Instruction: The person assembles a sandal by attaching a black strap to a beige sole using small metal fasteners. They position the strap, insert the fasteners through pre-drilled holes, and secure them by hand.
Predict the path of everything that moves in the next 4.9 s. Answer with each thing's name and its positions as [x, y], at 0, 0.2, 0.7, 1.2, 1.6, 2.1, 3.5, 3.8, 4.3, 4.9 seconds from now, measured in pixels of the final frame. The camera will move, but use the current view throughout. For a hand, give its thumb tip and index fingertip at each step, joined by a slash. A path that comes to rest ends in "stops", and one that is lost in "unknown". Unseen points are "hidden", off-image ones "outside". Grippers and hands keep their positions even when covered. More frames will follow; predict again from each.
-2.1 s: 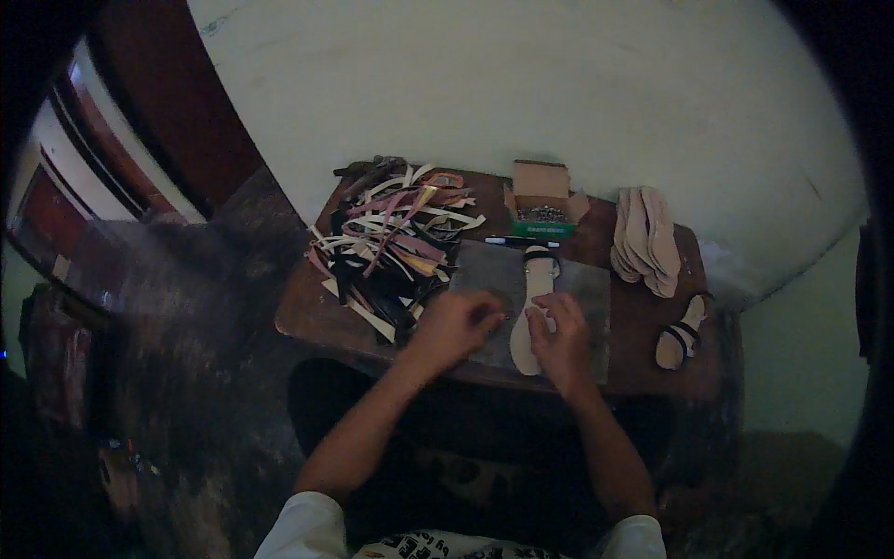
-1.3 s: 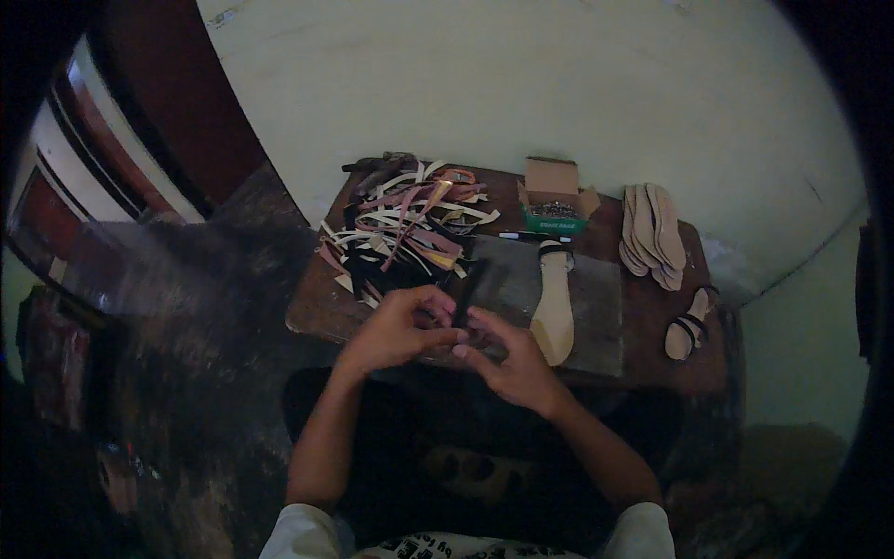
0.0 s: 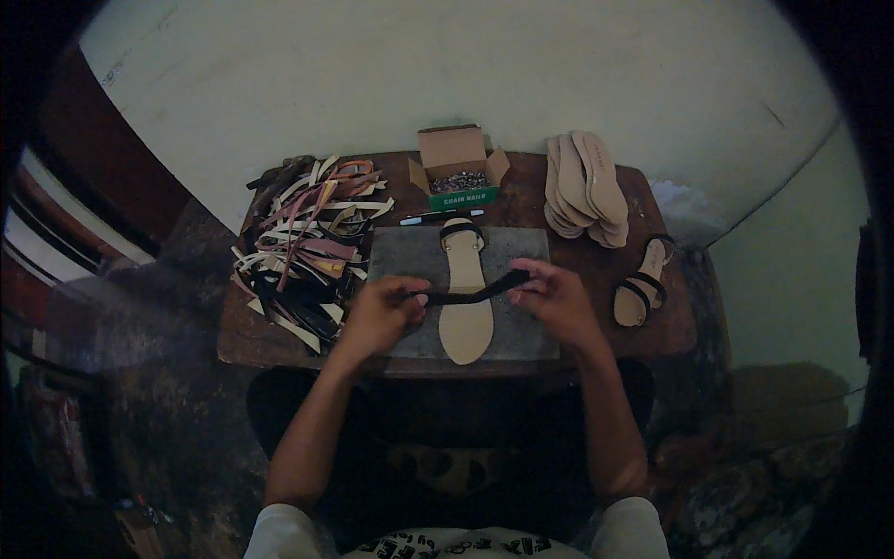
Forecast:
black strap with beige underside: [472, 296] [470, 280] [468, 290] [463, 299] [459, 299] [464, 279] [423, 270] [410, 260] [407, 266] [413, 267]
left hand: [424, 303]/[426, 292] [427, 309]/[426, 289] [430, 314]/[429, 291] [438, 316]/[433, 298] [438, 317]/[431, 301] [442, 299]/[435, 291] [437, 307]/[415, 270] [418, 271]/[409, 252] [406, 279]/[410, 263] [414, 277]/[415, 260]
right hand: [515, 291]/[510, 269] [509, 297]/[509, 279] [503, 314]/[509, 291] [483, 318]/[489, 298] [477, 315]/[482, 296] [491, 290]/[498, 273] [489, 276]/[501, 245] [468, 179]/[468, 173] stops

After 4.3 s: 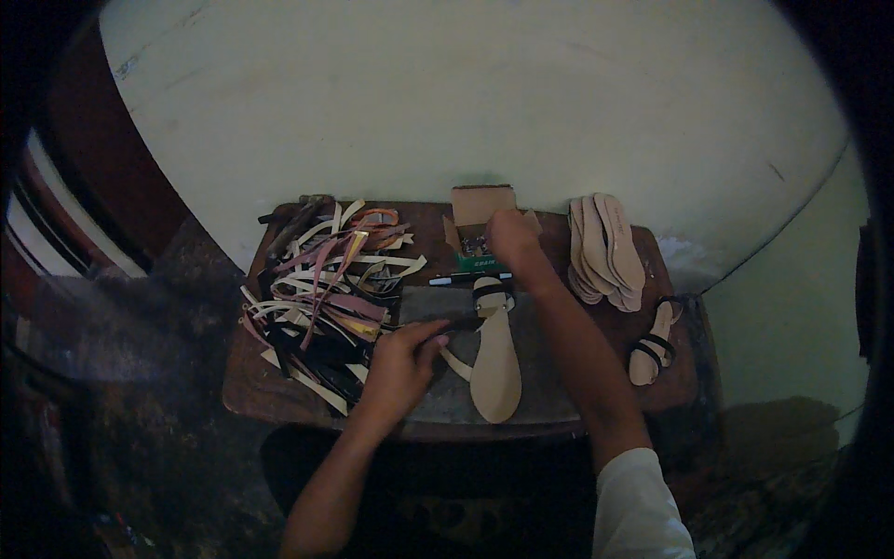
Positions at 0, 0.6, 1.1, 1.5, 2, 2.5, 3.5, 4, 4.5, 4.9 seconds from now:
beige sandal sole with black heel strap: [494, 349] [494, 349] [494, 349] [494, 349] [494, 349] [494, 349] [500, 329] [502, 318] stops
black strap with beige underside: [441, 328] [448, 331] [472, 342] [495, 353] [488, 348] [486, 341] [490, 323] [497, 323] [502, 328] [508, 331]
left hand: [440, 342]/[443, 326] [449, 341]/[450, 323] [471, 354]/[471, 336] [501, 367]/[499, 346] [486, 361]/[469, 339] [481, 373]/[460, 352] [469, 343]/[460, 331] [468, 345]/[462, 337] [472, 346]/[474, 338] [484, 355]/[479, 328]
right hand: [492, 236]/[493, 233] [498, 236]/[495, 230] [536, 326]/[526, 314] [523, 357]/[520, 339] [518, 361]/[514, 344] [515, 361]/[514, 347] [520, 349]/[523, 336] [524, 340]/[528, 329] [528, 342]/[532, 328] [533, 341]/[538, 328]

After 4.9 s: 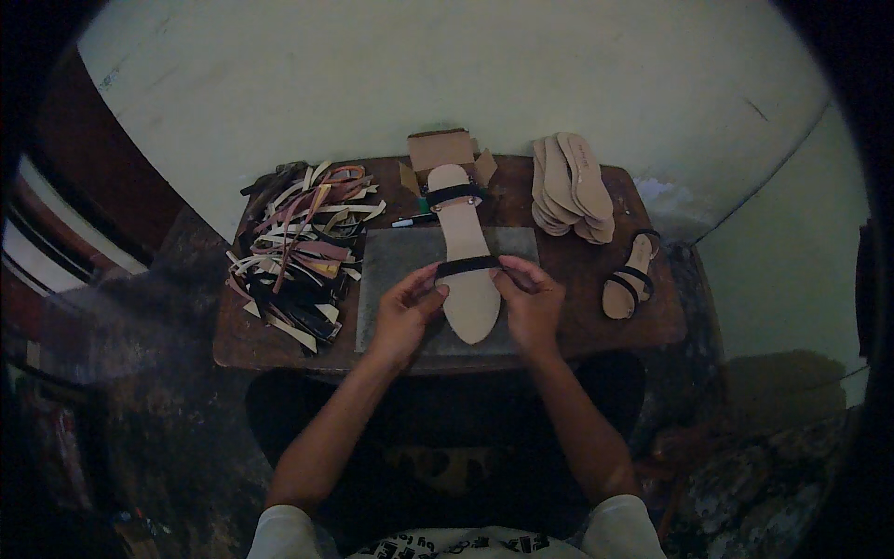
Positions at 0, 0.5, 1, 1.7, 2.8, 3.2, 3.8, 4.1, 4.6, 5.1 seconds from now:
beige sandal sole with black heel strap: [464, 252] [471, 252] [468, 262] [474, 284] [477, 297] [474, 302] stops
black strap with beige underside: [468, 264] [469, 268] [467, 260] [467, 274] [551, 328] [556, 333] [559, 334] stops
left hand: [445, 289]/[441, 264] [440, 292]/[436, 272] [448, 293]/[444, 281] [454, 303]/[450, 288] [450, 303]/[448, 285] [452, 301]/[453, 284] [451, 301]/[453, 284] [454, 302]/[453, 285] [454, 304]/[455, 287] [459, 311]/[456, 294]
right hand: [494, 273]/[499, 260] [503, 270]/[507, 258] [498, 272]/[502, 263] [504, 282]/[503, 273] [474, 299]/[471, 290] [470, 301]/[467, 292] [473, 301]/[472, 294] [474, 299]/[471, 294] [475, 301]/[474, 291] [476, 306]/[467, 285]

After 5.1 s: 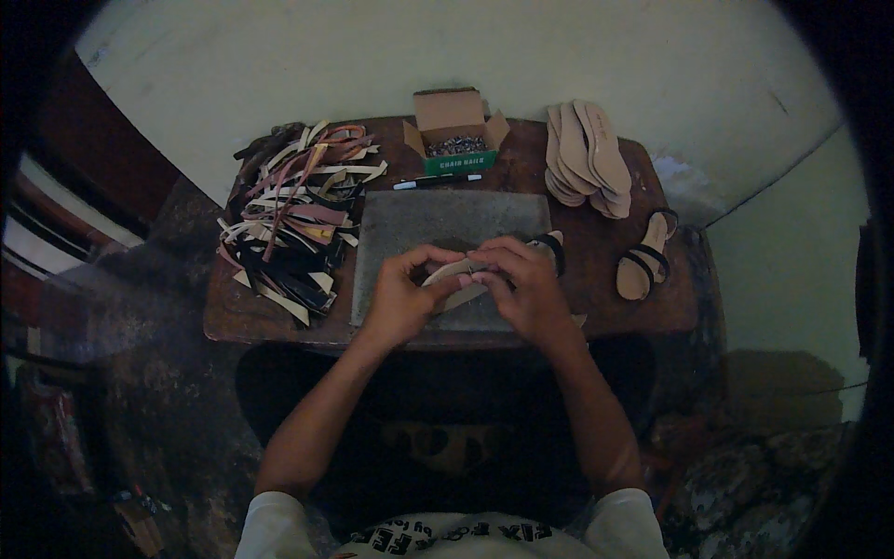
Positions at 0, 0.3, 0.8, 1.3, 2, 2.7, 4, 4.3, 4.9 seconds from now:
beige sandal sole with black heel strap: [481, 277] [481, 280] [481, 279] [481, 279] [480, 278] [479, 277] [483, 259] [477, 253] [482, 251]
black strap with beige underside: [576, 319] hidden hidden hidden [574, 324] [572, 320] [522, 311] [513, 302] [504, 255]
small metal nail: [471, 271] [473, 268] [470, 272] [470, 266] [469, 259] [465, 258] hidden hidden [467, 250]
left hand: [465, 283]/[461, 263] [466, 280]/[462, 263] [464, 281]/[460, 261] [466, 280]/[463, 263] [466, 279]/[463, 260] [464, 273]/[458, 256] [449, 257]/[439, 250] [445, 251]/[435, 245] [460, 268]/[459, 252]
right hand: [482, 278]/[474, 255] [484, 274]/[476, 262] [482, 274]/[477, 263] [482, 274]/[474, 262] [482, 268]/[477, 261] [479, 263]/[476, 253] [530, 318]/[518, 303] [522, 326]/[510, 313] [502, 272]/[498, 232]

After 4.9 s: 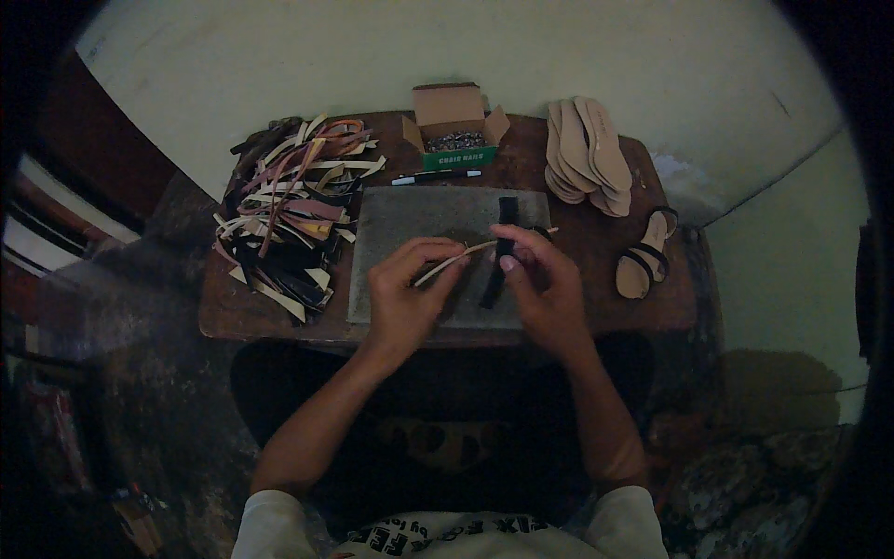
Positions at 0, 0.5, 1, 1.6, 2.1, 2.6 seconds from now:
beige sandal sole with black heel strap: [481, 247] [486, 252] [498, 276] [502, 285] stops
black strap with beige underside: [503, 252] [517, 281] [561, 230] [559, 254] [553, 255] [556, 267]
small metal nail: [465, 246] [469, 249] [484, 264] [485, 269] hidden hidden
left hand: [458, 264]/[457, 248] [459, 268]/[460, 251] [469, 282]/[472, 268] stops
right hand: [501, 269]/[498, 228] [515, 257]/[504, 236] [518, 248]/[517, 226] [500, 262]/[495, 247] [504, 265]/[498, 252] [503, 264]/[500, 252]

